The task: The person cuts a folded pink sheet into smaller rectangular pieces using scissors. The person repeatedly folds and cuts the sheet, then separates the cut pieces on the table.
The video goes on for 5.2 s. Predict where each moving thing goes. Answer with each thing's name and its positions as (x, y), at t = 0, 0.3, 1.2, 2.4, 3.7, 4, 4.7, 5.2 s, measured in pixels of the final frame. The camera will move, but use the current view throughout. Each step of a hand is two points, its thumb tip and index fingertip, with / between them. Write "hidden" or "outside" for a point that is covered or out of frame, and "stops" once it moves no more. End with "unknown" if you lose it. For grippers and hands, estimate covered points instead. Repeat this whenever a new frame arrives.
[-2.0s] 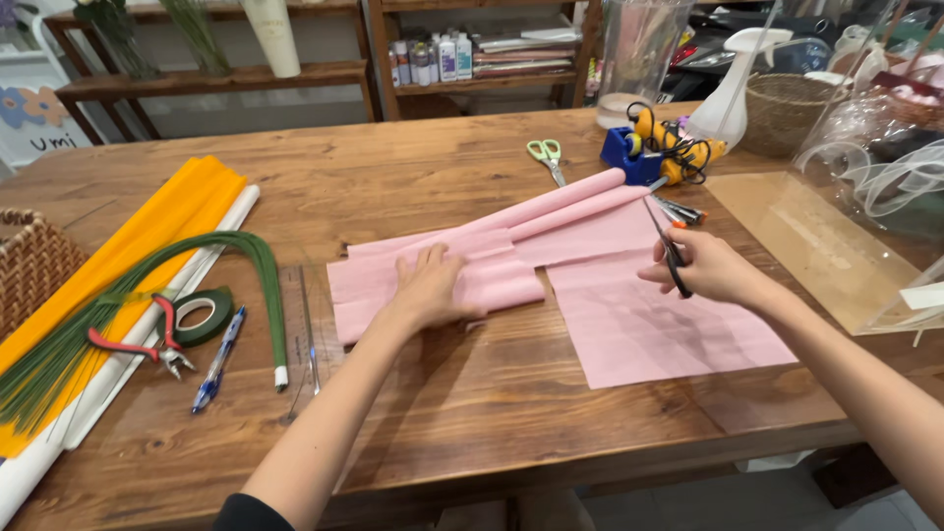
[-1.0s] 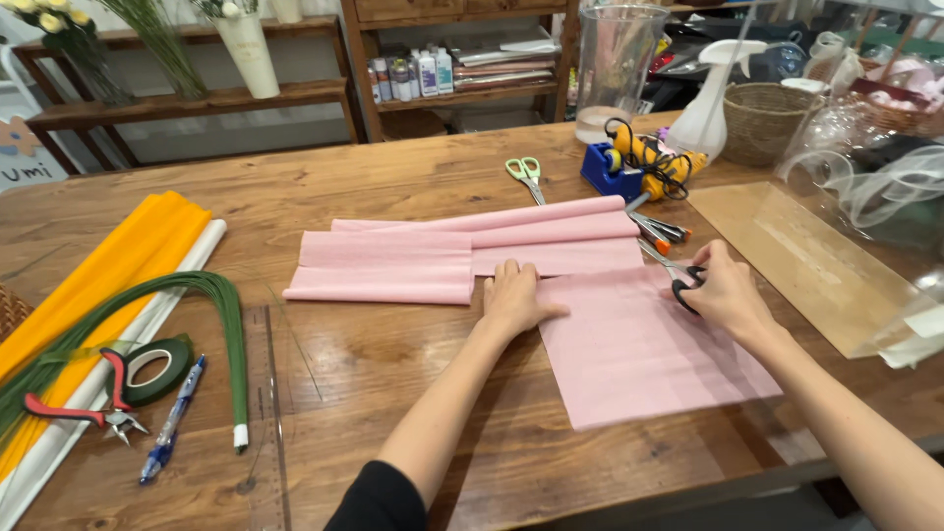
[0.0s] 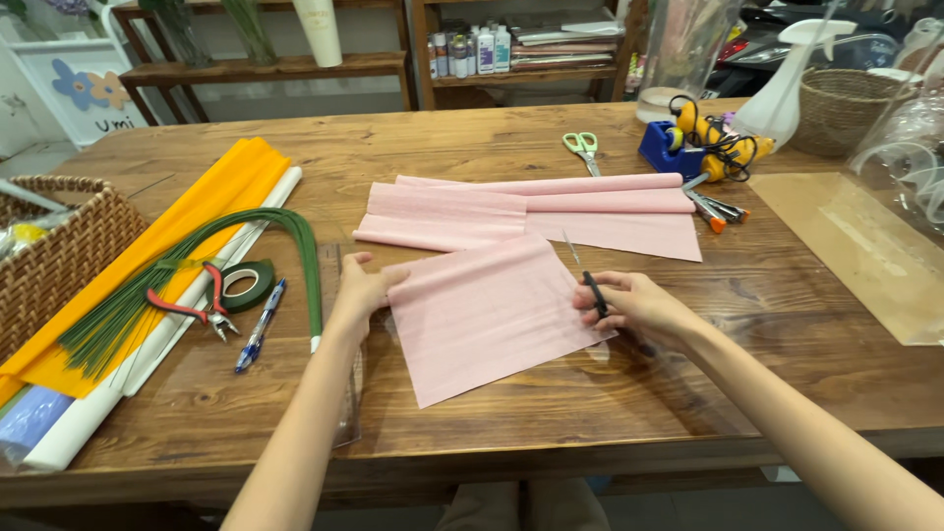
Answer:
black-handled scissors: (590, 283) (591, 287) (595, 345) (588, 368) (583, 370) (581, 371) (588, 377) (587, 376)
pink crepe paper sheet: (494, 314) (496, 317) (534, 306) (523, 289) stops
left hand: (408, 271)/(369, 260) (410, 306)/(374, 292) (495, 335)/(453, 293) (523, 338)/(471, 303) (529, 342)/(482, 312) (529, 343)/(483, 312) stops
right hand: (579, 289)/(579, 285) (582, 288)/(596, 282) (599, 326)/(599, 373) (590, 338)/(597, 403) (575, 355)/(586, 404) (573, 358)/(587, 405) (579, 371)/(597, 408) (578, 378)/(598, 408)

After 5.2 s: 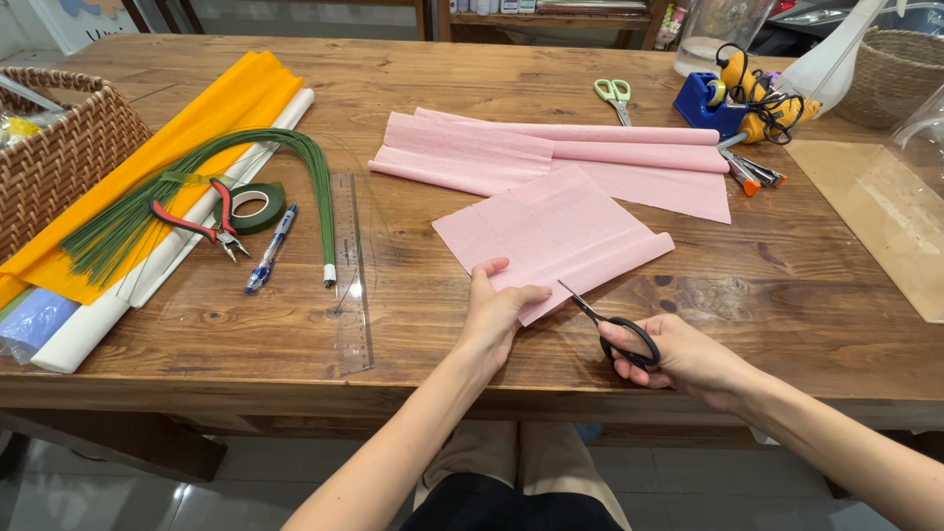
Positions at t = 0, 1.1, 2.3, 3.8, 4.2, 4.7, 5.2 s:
pink crepe paper sheet: (552, 239) (563, 250) (568, 254) (566, 255) (566, 254) (574, 262) (574, 262)
right hand: (599, 329)/(616, 360) (592, 296)/(598, 351) (604, 305)/(615, 357) (591, 312)/(610, 353) (597, 314)/(616, 353) (590, 284)/(595, 346) (588, 286)/(597, 344)

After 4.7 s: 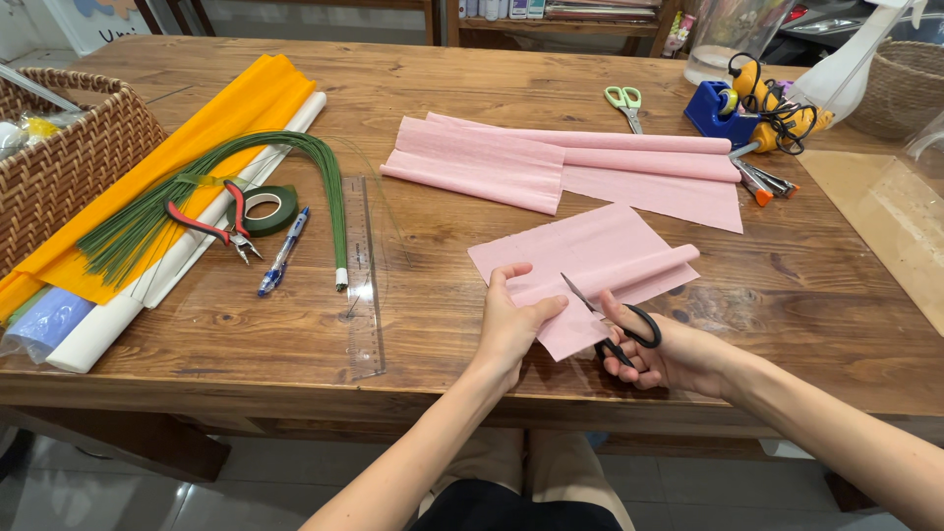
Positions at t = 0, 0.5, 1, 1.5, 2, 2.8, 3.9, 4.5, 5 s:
pink crepe paper sheet: (583, 270) (582, 270) (584, 269) (592, 269) (601, 271) hidden (603, 274) stops
left hand: (564, 300)/(529, 270) (565, 301)/(530, 272) (566, 303)/(531, 272) (546, 273)/(525, 258) (565, 285)/(518, 225) unknown
right hand: (599, 293)/(603, 355) (598, 295)/(605, 353) (591, 302)/(608, 350) (604, 316)/(622, 362) (610, 302)/(614, 357) (599, 309)/(613, 358) (597, 297)/(608, 349) (604, 299)/(617, 345) (606, 308)/(619, 361)

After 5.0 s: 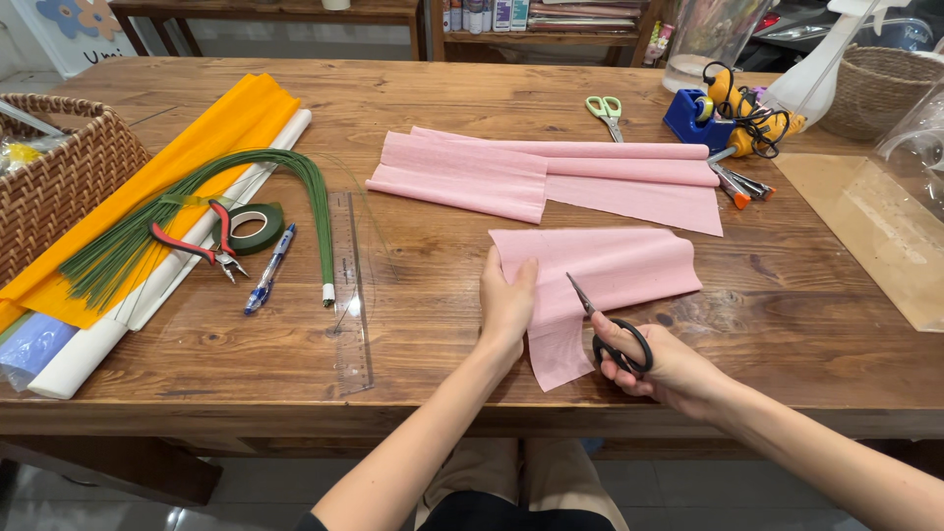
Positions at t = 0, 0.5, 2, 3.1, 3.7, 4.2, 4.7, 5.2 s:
black-handled scissors: (602, 326) (597, 325) (591, 318) (590, 324) (590, 317) stops
left hand: (535, 261)/(513, 238) (532, 265)/(517, 241) (539, 270)/(522, 245) (529, 254)/(521, 249) (532, 255)/(526, 247) (532, 255)/(527, 248) (532, 259)/(526, 251) (537, 265)/(533, 254)
right hand: (591, 315)/(606, 367) (595, 295)/(589, 357) (585, 289)/(584, 345) (574, 314)/(595, 356) (584, 289)/(581, 347) (577, 296)/(583, 348) (578, 302)/(590, 351) (581, 282)/(580, 340)

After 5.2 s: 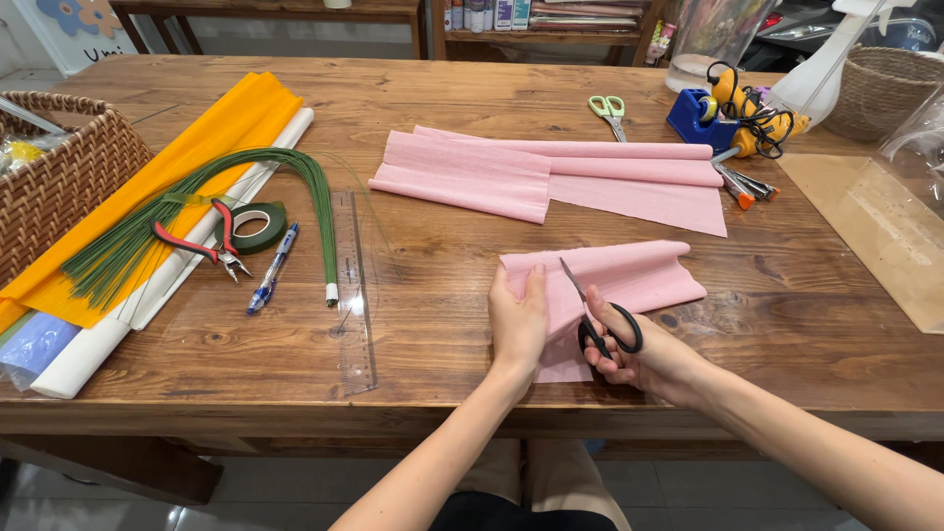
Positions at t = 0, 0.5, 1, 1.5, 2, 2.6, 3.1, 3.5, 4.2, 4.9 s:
black-handled scissors: (593, 314) (592, 317) (595, 320) (593, 310) (592, 309) (589, 306) (586, 300) (665, 259) (704, 228) (692, 234)
pink crepe paper sheet: (596, 283) (595, 289) (601, 283) (601, 282) (600, 284) (598, 281) (616, 272) (595, 278) (597, 257) (590, 272)
narrow pink paper strip: hidden hidden hidden hidden hidden hidden (550, 336) (477, 283) (495, 263) (495, 263)
left hand: (542, 266)/(537, 255) (543, 269)/(540, 260) (560, 260)/(546, 266) (560, 264)/(552, 278) (559, 267)/(553, 278) (553, 273)/(549, 279) (552, 265)/(547, 266) (462, 215)/(433, 190) (568, 229)/(558, 221) (524, 198)/(503, 208)
right hand: (586, 284)/(585, 342) (578, 294)/(589, 343) (579, 300)/(594, 349) (584, 291)/(588, 342) (580, 286)/(585, 338) (574, 283)/(582, 335) (573, 284)/(587, 329) (656, 235)/(647, 283) (663, 209)/(687, 215) (653, 260)/(664, 250)

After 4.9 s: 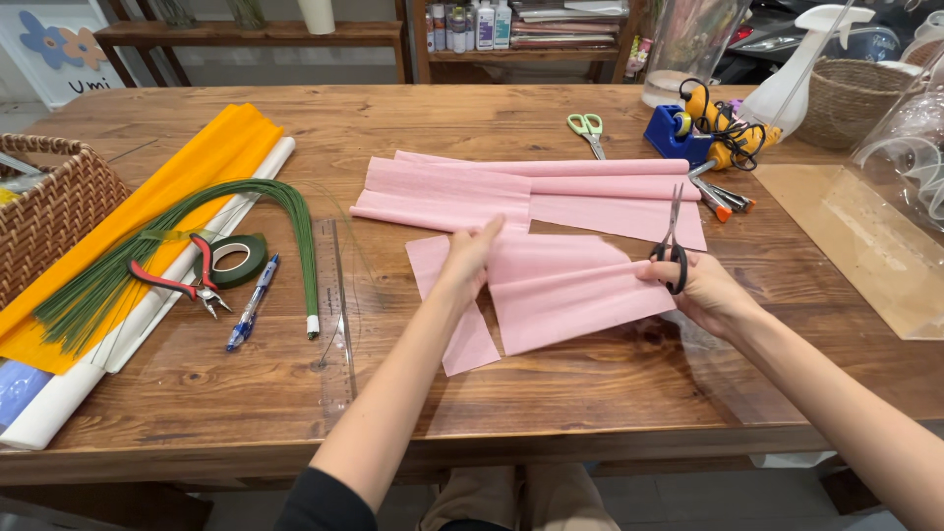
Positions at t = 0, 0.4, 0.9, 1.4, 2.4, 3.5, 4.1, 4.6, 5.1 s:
black-handled scissors: (671, 248) (672, 255) (705, 227) (660, 236) (602, 332) stops
pink crepe paper sheet: (572, 289) (579, 287) (595, 257) (545, 245) (562, 266) (560, 264) (560, 265) stops
left hand: (504, 218)/(485, 228) (526, 264)/(478, 255) (522, 239)/(543, 273) (508, 271)/(486, 233) (557, 283)/(506, 243) (562, 281)/(519, 242) (561, 285)/(521, 245) (566, 290)/(527, 248) (561, 293)/(527, 254)
right hand: (634, 275)/(644, 264) (637, 273)/(651, 265) (653, 246)/(667, 224) (630, 240)/(650, 240) (602, 297)/(595, 368) (591, 312)/(599, 361) (589, 329)/(609, 364) (584, 311)/(599, 359) (583, 312)/(597, 360)

